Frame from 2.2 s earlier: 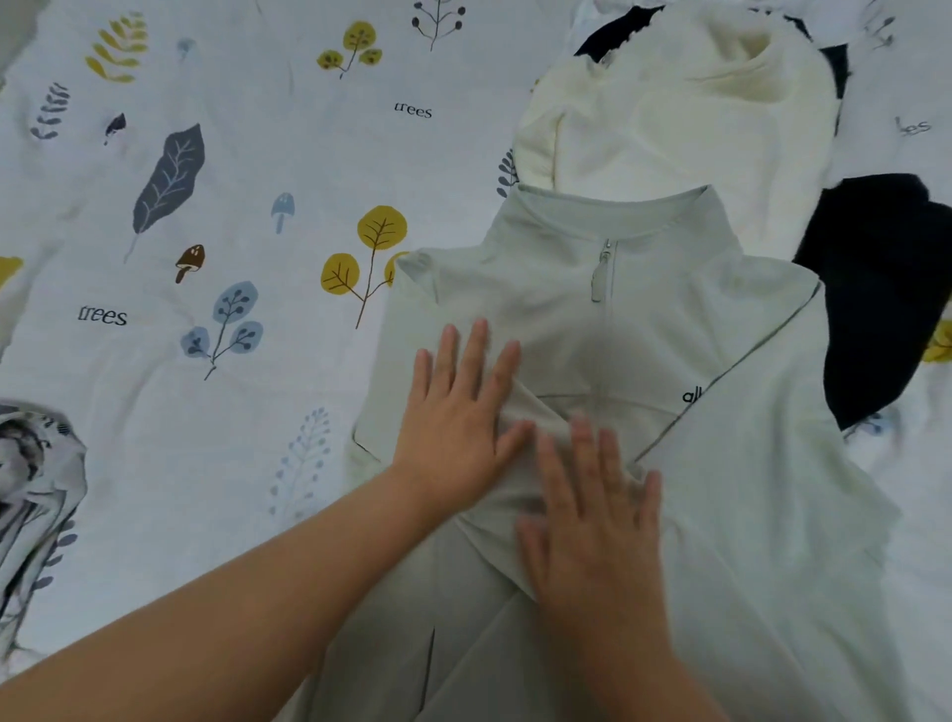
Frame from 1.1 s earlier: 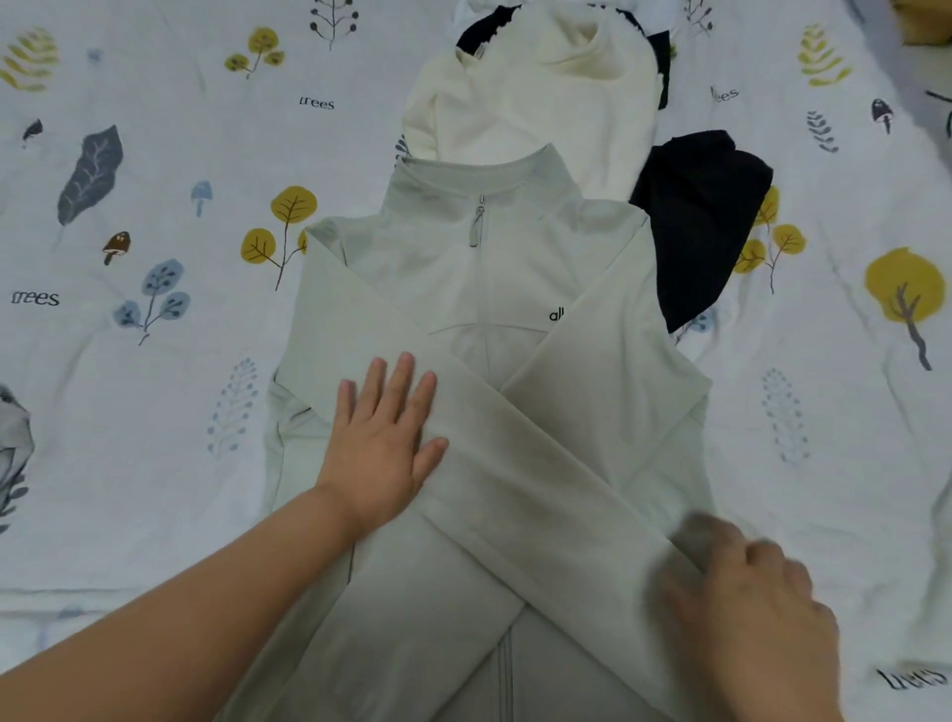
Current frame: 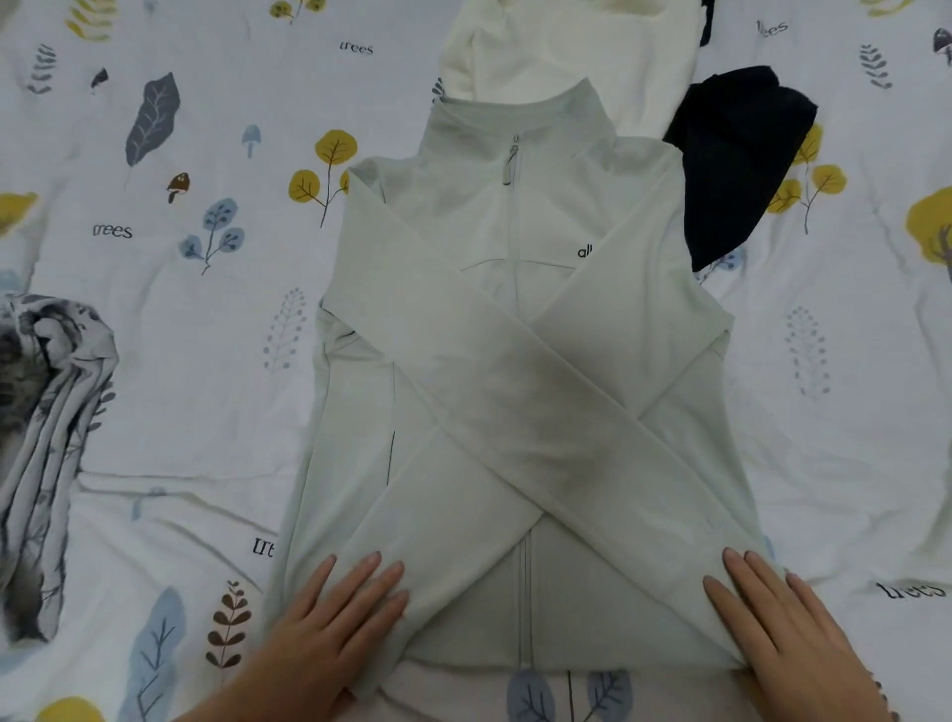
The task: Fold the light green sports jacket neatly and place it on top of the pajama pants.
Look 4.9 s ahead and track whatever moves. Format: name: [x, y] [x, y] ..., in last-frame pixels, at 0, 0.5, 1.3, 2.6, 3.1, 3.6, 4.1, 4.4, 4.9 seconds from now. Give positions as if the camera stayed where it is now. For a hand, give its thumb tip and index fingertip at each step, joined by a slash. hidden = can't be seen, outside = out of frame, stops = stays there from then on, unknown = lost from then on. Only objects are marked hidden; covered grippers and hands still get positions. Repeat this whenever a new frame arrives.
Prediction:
light green sports jacket: [521, 395] [521, 392] [518, 299] [533, 244] [523, 244] [525, 240] [506, 204] [469, 185] [446, 209]
left hand: [360, 623]/[399, 581] [337, 590]/[373, 569] [313, 302]/[318, 304] [453, 184]/[427, 138] [438, 285]/[419, 280] [517, 279]/[521, 231] [539, 102]/[547, 129] [524, 244]/[558, 96] [438, 163]/[441, 159]
right hand: [757, 611]/[705, 558] [777, 574]/[733, 555] [764, 300]/[749, 289] [611, 171]/[646, 123] [617, 285]/[639, 257] [661, 317]/[673, 318] [533, 283]/[521, 231] [414, 244]/[405, 258] [378, 239]/[374, 269]

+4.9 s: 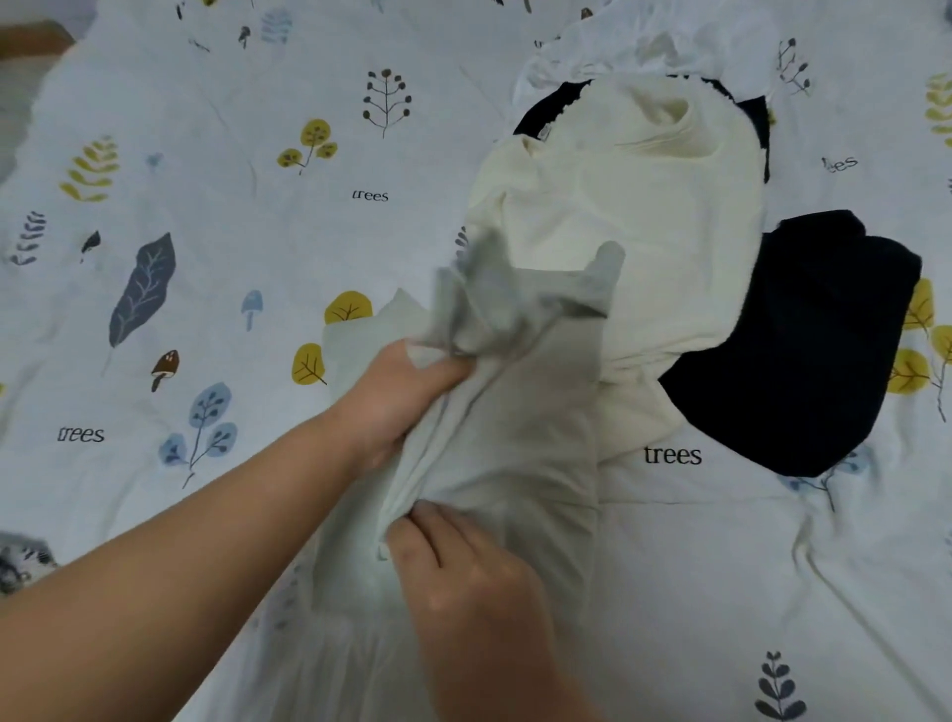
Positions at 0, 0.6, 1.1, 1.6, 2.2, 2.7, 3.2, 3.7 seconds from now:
light green sports jacket: [491, 439] [448, 445] [439, 463] [433, 455] [426, 468] [263, 629] hidden hidden
left hand: [474, 365]/[479, 362] [372, 344]/[364, 325] [451, 415]/[442, 349] [357, 406]/[300, 377] [385, 463]/[382, 421] [156, 616]/[184, 494] unknown
right hand: [406, 514]/[399, 537] [376, 545]/[352, 560] [460, 420]/[483, 350] [514, 425]/[547, 362] [473, 458]/[473, 408] [395, 581]/[364, 486] unknown

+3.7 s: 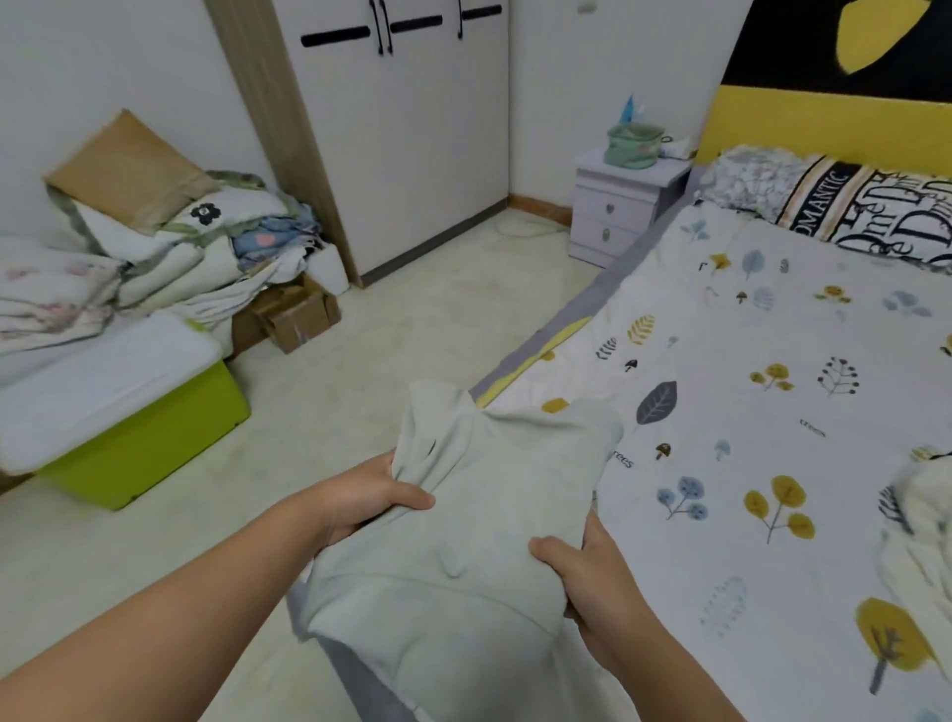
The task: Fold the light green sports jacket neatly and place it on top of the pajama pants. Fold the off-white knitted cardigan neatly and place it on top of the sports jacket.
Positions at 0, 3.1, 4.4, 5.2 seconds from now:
off-white knitted cardigan: [922, 543] [922, 543] [907, 589] [905, 631]
left hand: [434, 509]/[449, 471] outside outside outside

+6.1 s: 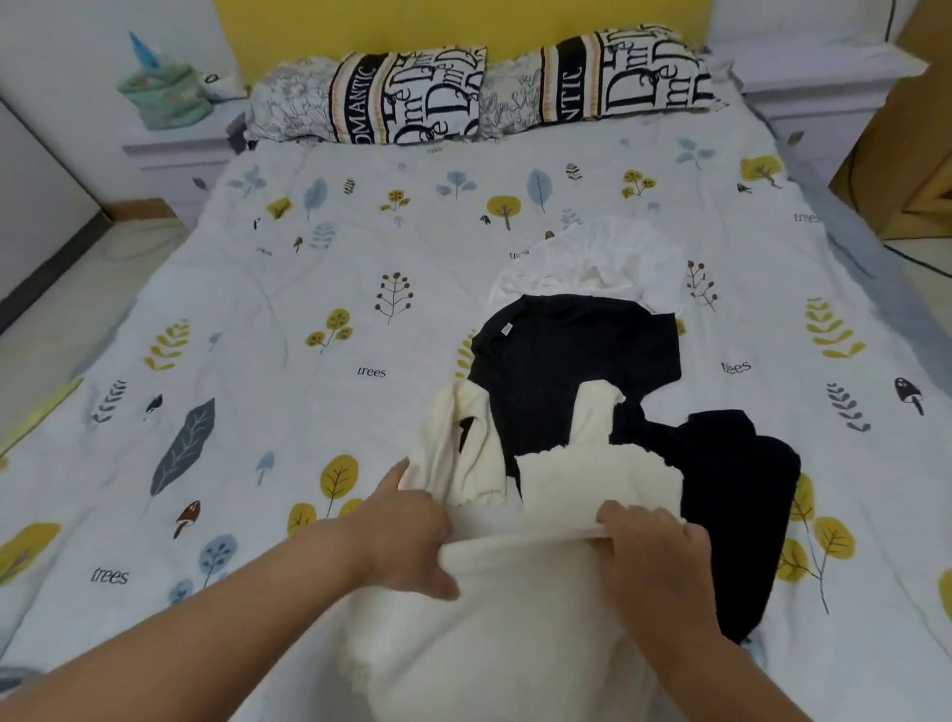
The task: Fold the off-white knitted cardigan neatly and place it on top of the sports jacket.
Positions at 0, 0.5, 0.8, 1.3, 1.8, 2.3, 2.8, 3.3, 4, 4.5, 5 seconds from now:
off-white knitted cardigan: [513, 581] [483, 498] hidden hidden hidden hidden hidden hidden hidden hidden outside
left hand: [460, 574]/[421, 554] outside/[570, 70] unknown

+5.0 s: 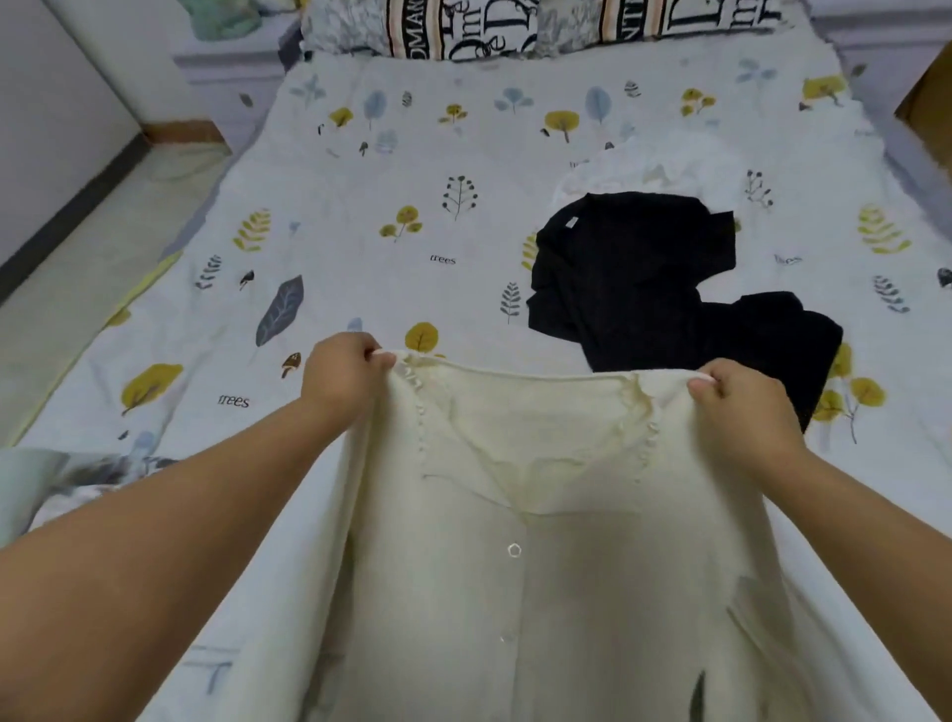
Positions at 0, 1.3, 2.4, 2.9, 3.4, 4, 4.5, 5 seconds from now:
off-white knitted cardigan: [521, 558] [511, 631] [506, 649] [500, 665] [517, 646] [585, 644] [524, 616] [510, 610]
left hand: [384, 348]/[377, 365] [514, 696]/[486, 704] outside outside/[368, 678] [659, 556]/[665, 515] [739, 509]/[718, 508] [561, 480]/[579, 482] [581, 470]/[578, 472]
right hand: [698, 374]/[689, 388] outside/[541, 702] outside outside [729, 684]/[773, 705] outside outside/[530, 697] outside

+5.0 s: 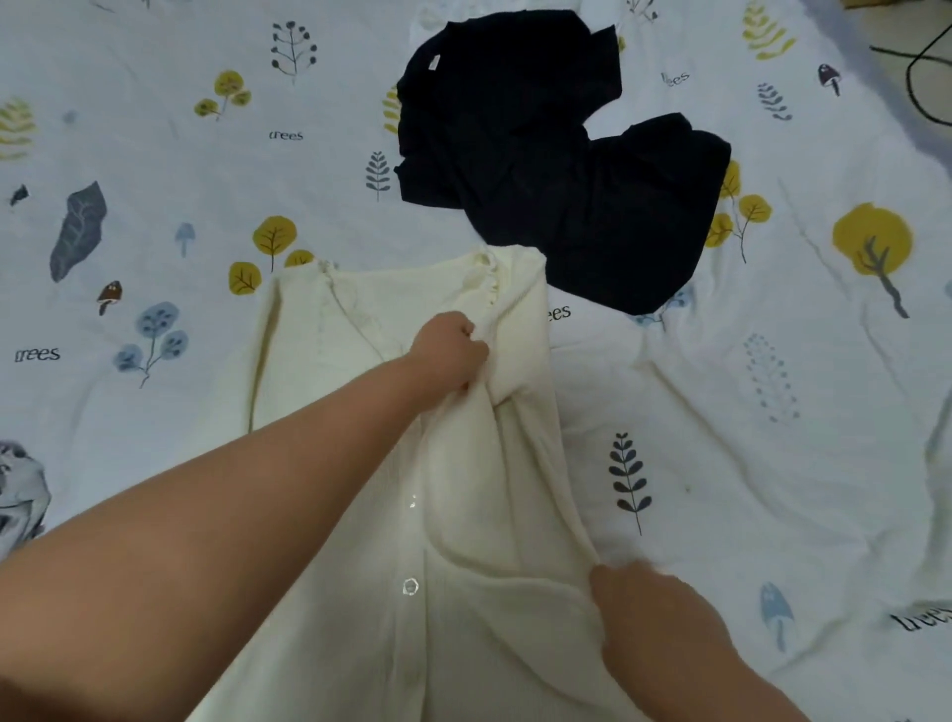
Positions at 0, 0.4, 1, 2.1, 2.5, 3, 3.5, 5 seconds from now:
off-white knitted cardigan: [416, 506] [400, 509] [387, 521] [390, 539] [381, 541] [330, 563] [364, 529] [405, 518]
left hand: [478, 347]/[472, 349] [409, 338]/[409, 345] [467, 629]/[414, 595] outside [161, 579]/[114, 558] [138, 581]/[171, 585] [279, 373]/[302, 384] [296, 355]/[302, 364]
right hand: [602, 588]/[586, 571] outside [452, 393]/[435, 322] [512, 432]/[505, 399] [382, 522]/[392, 446] outside/[53, 643] [448, 569]/[438, 554] [518, 630]/[504, 642]

